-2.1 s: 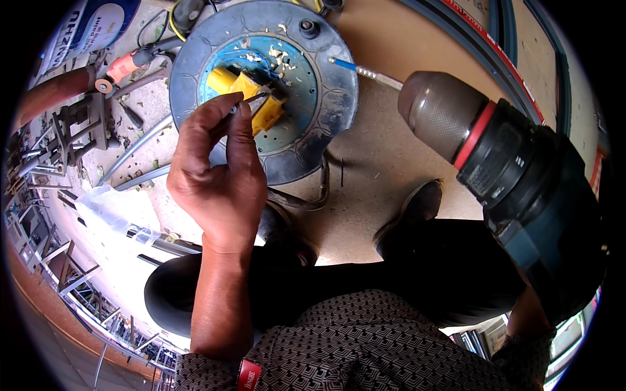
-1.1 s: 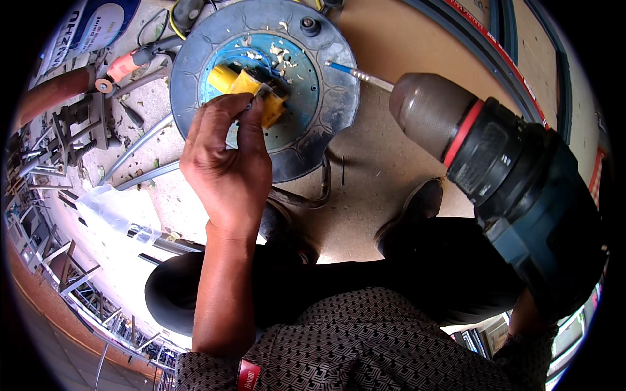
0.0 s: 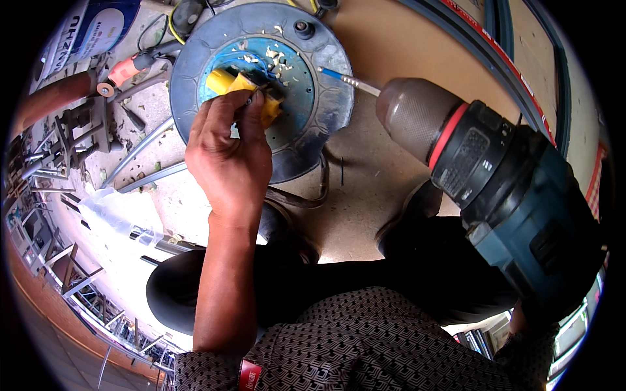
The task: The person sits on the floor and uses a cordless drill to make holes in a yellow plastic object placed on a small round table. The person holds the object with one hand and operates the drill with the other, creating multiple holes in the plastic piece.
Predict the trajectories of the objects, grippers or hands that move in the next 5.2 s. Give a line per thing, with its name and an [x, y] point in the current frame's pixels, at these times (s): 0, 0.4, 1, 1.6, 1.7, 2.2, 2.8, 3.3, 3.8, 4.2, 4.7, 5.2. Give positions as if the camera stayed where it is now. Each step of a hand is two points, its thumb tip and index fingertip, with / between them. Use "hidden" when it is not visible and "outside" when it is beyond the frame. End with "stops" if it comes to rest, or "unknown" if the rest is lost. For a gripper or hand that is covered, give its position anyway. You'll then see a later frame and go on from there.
blue and black cordless drill: [501, 184] [502, 178] hidden hidden hidden [514, 185] [544, 173] [528, 190] [533, 181] [534, 183] [535, 163] [562, 141]
long metal screw: [342, 171] [342, 171] [342, 171] hidden hidden hidden [391, 112] [279, 85] [267, 83] [266, 78] [252, 85] [311, 45]
left hand: [256, 100]/[250, 98] [263, 104]/[246, 94] [379, 211]/[373, 195] [352, 181]/[341, 171] [339, 177]/[331, 169] [345, 171]/[340, 169] [417, 139]/[414, 145] [263, 103]/[277, 96] [249, 103]/[257, 100] [254, 95]/[266, 98] [266, 105]/[293, 101] [402, 167]/[392, 167]

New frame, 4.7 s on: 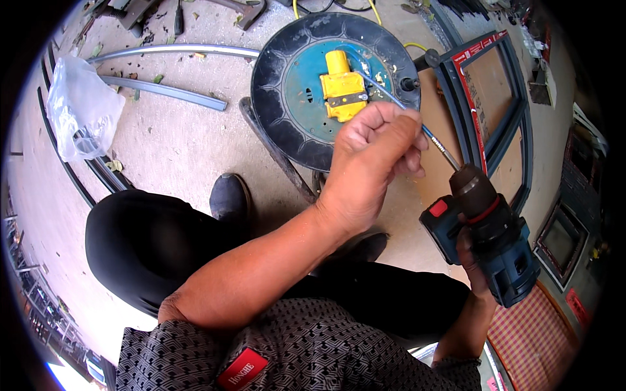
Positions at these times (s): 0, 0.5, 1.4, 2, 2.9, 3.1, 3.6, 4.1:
blue and black cordless drill: [492, 235] [513, 226] [520, 225] [510, 205] [490, 151] [483, 150] [478, 130] [483, 105]
long metal screw: [383, 91] [395, 92] [385, 121] [366, 111] [342, 102] [335, 102] [338, 99] [331, 97]
left hand: [409, 116]/[416, 126] [418, 204]/[410, 201] [426, 234]/[422, 235] [425, 229]/[421, 230] [426, 221]/[424, 223] stops
right hand: [481, 245]/[474, 214] [490, 236]/[491, 211] [489, 253]/[507, 208] [488, 225]/[493, 202] [473, 183]/[466, 129] [474, 175]/[464, 121] [485, 181]/[472, 123] [497, 190]/[485, 129]

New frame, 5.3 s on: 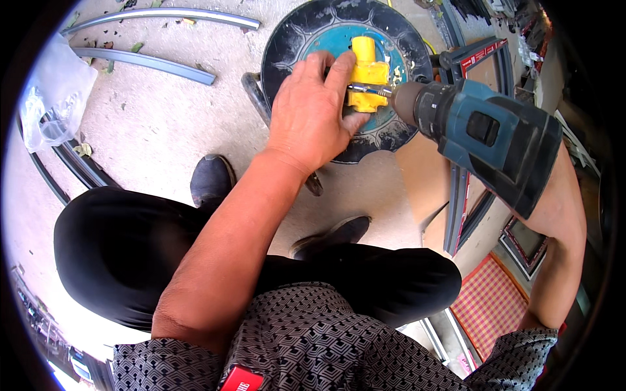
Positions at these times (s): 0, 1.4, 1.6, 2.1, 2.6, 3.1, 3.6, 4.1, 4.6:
right hand: [487, 175]/[486, 115] [500, 197]/[504, 128] [501, 197]/[504, 134] [500, 189]/[500, 134] [499, 184]/[495, 129] unknown

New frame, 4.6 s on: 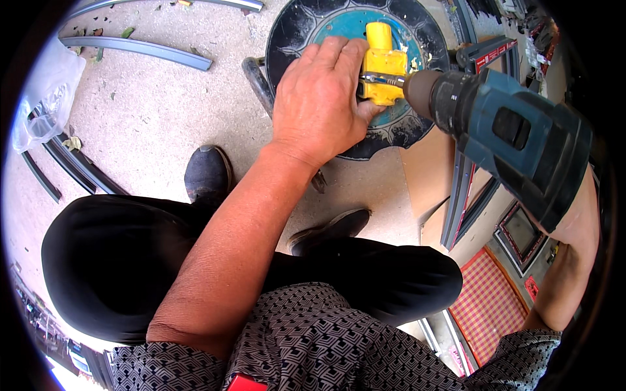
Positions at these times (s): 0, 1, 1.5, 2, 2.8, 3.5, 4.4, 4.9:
blue and black cordless drill: hidden hidden [483, 114] [485, 116] [481, 113] [539, 136] [529, 148] [515, 158]
long metal screw: hidden hidden [359, 76] [365, 77] [364, 77] [378, 78] stops

